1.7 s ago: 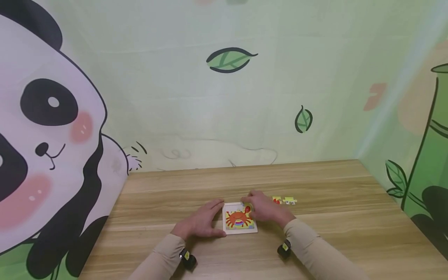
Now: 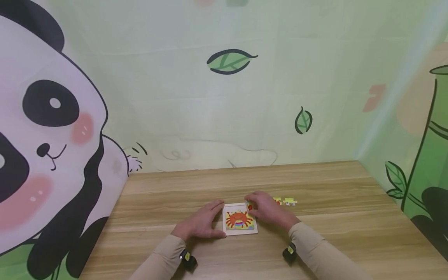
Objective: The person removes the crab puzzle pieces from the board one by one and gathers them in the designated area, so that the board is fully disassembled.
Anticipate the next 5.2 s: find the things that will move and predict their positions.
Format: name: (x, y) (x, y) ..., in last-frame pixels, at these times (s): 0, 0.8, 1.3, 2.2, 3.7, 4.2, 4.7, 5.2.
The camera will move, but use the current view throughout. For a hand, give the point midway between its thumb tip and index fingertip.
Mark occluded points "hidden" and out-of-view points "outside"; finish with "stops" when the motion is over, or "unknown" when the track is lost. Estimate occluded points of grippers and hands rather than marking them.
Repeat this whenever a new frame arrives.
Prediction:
yellow puzzle piece with red crab claw: (251, 207) (263, 202) (274, 202) (293, 200) (305, 201) stops
right hand: (242, 201) (254, 197) (264, 196) (281, 194) (295, 198) stops

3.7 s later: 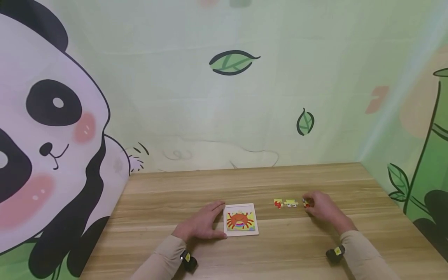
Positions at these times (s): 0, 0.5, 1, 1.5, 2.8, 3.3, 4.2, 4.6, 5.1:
right hand: (296, 199) (295, 201) (295, 202) (294, 199) (266, 198) (255, 199) (239, 204) (234, 208) (229, 210)

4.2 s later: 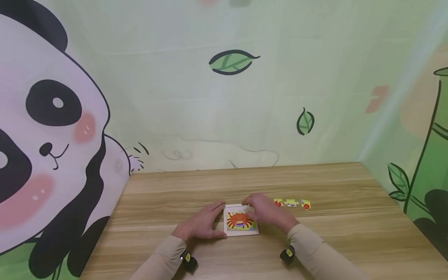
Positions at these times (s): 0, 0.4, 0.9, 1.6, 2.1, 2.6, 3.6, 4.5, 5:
right hand: (239, 203) (234, 208) (229, 210) (230, 213) (228, 215) (228, 213) stops

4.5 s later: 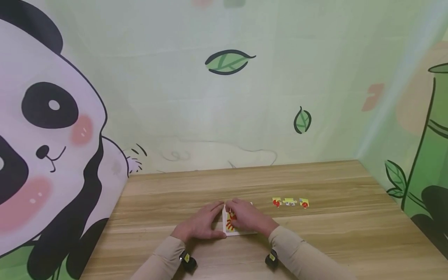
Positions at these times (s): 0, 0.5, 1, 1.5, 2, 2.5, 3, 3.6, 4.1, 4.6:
puzzle piece with crab legs: (230, 215) (231, 214) (231, 213) (232, 213) (235, 212) (239, 210) (243, 210) (253, 210) (261, 213) (271, 216)
right hand: (227, 211) (227, 210) (227, 209) (226, 208) (228, 206) (232, 206) (235, 205) (244, 205) (252, 207) (262, 211)

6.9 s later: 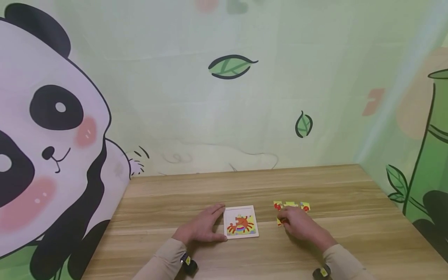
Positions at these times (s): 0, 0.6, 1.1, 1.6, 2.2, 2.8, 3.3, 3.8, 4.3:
right hand: (275, 216) (275, 216) (273, 214) (265, 211) (254, 210) (242, 211) (237, 213) stops

